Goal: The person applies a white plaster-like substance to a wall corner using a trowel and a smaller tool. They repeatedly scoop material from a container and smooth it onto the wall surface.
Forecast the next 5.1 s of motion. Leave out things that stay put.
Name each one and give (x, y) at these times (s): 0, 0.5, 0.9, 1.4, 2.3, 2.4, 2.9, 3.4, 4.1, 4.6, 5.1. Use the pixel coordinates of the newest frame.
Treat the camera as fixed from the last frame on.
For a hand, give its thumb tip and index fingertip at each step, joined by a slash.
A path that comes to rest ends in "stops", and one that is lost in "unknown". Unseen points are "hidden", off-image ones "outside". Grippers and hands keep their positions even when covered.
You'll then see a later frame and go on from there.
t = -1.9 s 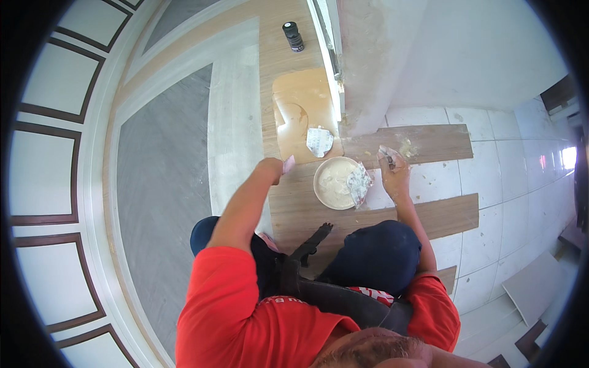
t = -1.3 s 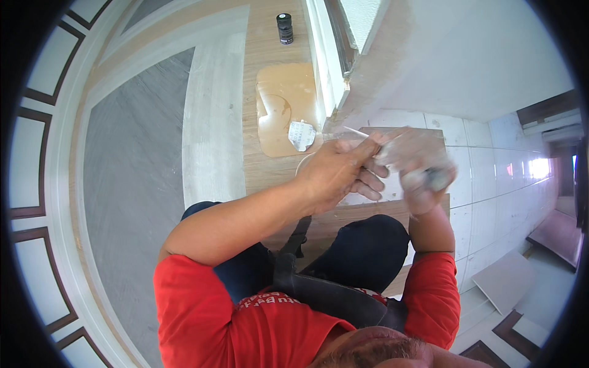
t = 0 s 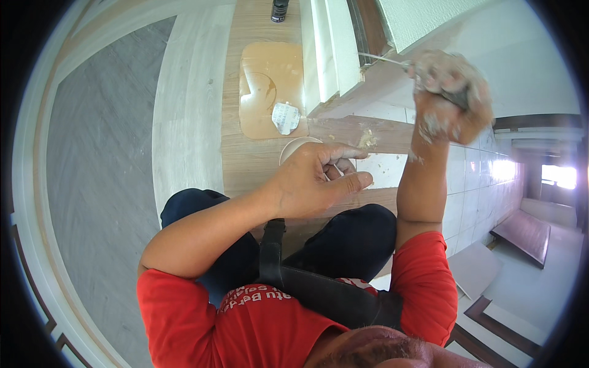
narrow putty knife: (407, 66) (409, 72) (403, 69) (413, 73) (415, 71) (408, 68) (398, 70) (394, 72) (436, 110) (415, 88) (403, 95)
left hand: (362, 184)/(362, 162) (362, 185)/(364, 159) (360, 183)/(362, 159) (360, 181)/(361, 156) (361, 175)/(362, 153) (358, 176)/(359, 155) (357, 172)/(358, 151) (357, 170)/(358, 147) (359, 165)/(355, 147) stops
right hand: (486, 108)/(458, 92) (489, 114)/(456, 100) (480, 100)/(451, 92) (492, 104)/(463, 96) (476, 84)/(459, 77) (475, 86)/(459, 79) (463, 72)/(433, 72) (450, 63)/(427, 73) (497, 128)/(474, 127) (465, 89)/(437, 90) (417, 75)/(403, 90)

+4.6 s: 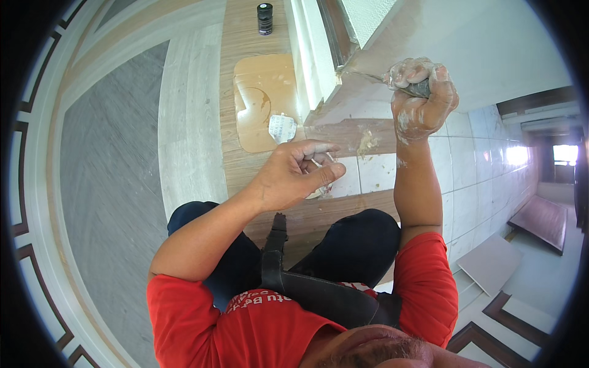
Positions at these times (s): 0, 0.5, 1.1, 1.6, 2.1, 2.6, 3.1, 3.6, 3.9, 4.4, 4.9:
narrow putty knife: (387, 80) (379, 90) (385, 136) (392, 141) (395, 154) (395, 155) (382, 167) (365, 171) (332, 162) (303, 150) (287, 144)
left hand: (338, 172)/(337, 151) (338, 173)/(336, 150) (321, 151)/(318, 138) (324, 149)/(315, 137) (321, 153)/(315, 140) (316, 146)/(312, 137) (317, 146)/(310, 138) (324, 159)/(316, 152) (334, 182)/(326, 171) (309, 163)/(304, 166) (288, 160)/(280, 160)
right hand: (442, 71)/(411, 78) (389, 66)/(379, 85) (402, 118)/(397, 119) (399, 143)/(401, 142) (396, 163)/(401, 159) (396, 164)/(400, 160) (394, 180)/(389, 176) (362, 188)/(358, 175) (341, 193)/(334, 172) (326, 176)/(335, 175) (335, 184)/(337, 177)

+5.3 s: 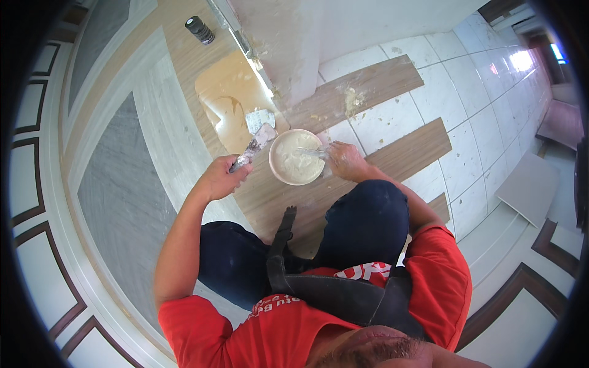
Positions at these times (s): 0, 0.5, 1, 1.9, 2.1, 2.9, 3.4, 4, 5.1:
narrow putty knife: (251, 150) (254, 155) (251, 155) (267, 155) (273, 154) (273, 151) (260, 149) (271, 140) (275, 164)
wide plaster-covered scraper: (315, 153) (325, 145) (319, 160) (324, 138) (313, 144) (329, 118) (321, 133) (314, 124) (314, 50)
left hand: (251, 167)/(245, 175) (260, 164)/(249, 177) (259, 162)/(247, 175) (273, 165)/(265, 173) (279, 165)/(274, 169) (278, 163)/(272, 170) (263, 161)/(257, 164) (272, 154)/(267, 146) (273, 177)/(265, 168)
right hand: (326, 158)/(327, 154) (336, 148)/(334, 142) (341, 156)/(333, 155) (333, 137)/(321, 133) (321, 144)/(309, 140) (338, 127)/(335, 120) (344, 136)/(341, 133) (340, 132)/(338, 126) (330, 55)/(336, 42)

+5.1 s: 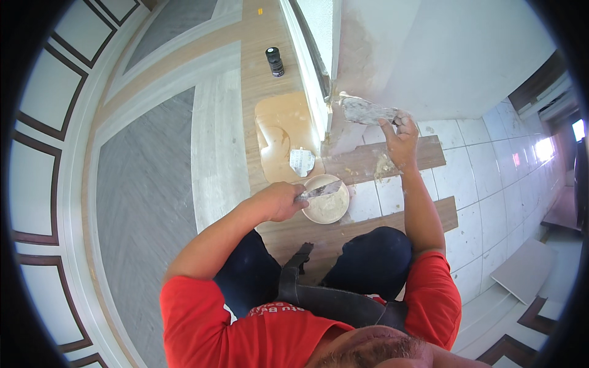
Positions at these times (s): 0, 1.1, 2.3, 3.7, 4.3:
wide plaster-covered scraper: (369, 112) (381, 94) (375, 92) (371, 96) (398, 78)
left hand: (305, 204)/(300, 196) (303, 210)/(297, 203) (307, 215)/(303, 207) (304, 217)/(303, 209) (303, 213)/(301, 204)
right hand: (380, 120)/(387, 110) (398, 101)/(399, 93) (394, 99)/(399, 93) (389, 104)/(390, 98) (409, 84)/(415, 77)

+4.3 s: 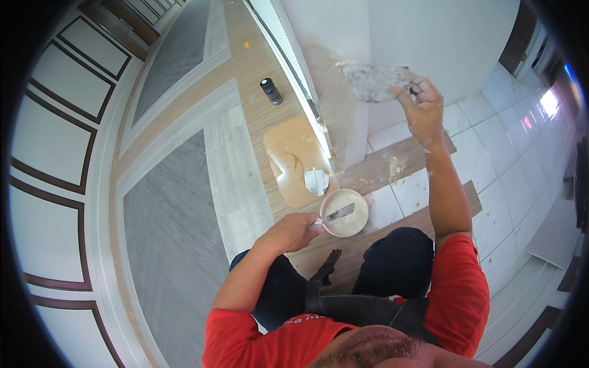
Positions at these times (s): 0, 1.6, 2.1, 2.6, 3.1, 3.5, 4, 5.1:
wide plaster-covered scraper: (378, 82) (384, 55) (368, 102) (370, 54) (366, 68) (357, 66) (363, 95) (395, 33)
right hand: (390, 85)/(395, 76) (398, 56)/(404, 45) (388, 104)/(383, 99) (391, 54)/(389, 43) (381, 70)/(385, 58) (373, 68)/(377, 57) (385, 97)/(382, 92) (414, 45)/(421, 36)

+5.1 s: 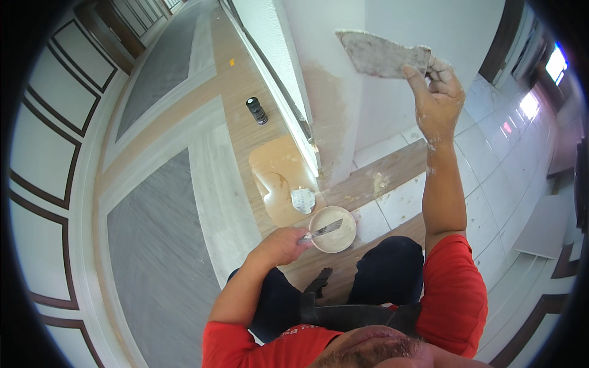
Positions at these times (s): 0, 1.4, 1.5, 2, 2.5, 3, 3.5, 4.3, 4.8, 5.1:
wide plaster-covered scraper: (386, 57) (361, 141) (353, 144) (357, 120) (357, 128) (382, 86) (353, 140) (353, 146) (354, 135) (360, 136)
right hand: (404, 69)/(410, 60) (378, 142)/(375, 135) (371, 146)/(366, 141) (374, 120)/(370, 113) (374, 129)/(372, 121) (396, 100)/(400, 89) (364, 144)/(365, 137) (370, 148)/(368, 142) (369, 139)/(367, 132) (375, 142)/(376, 135)

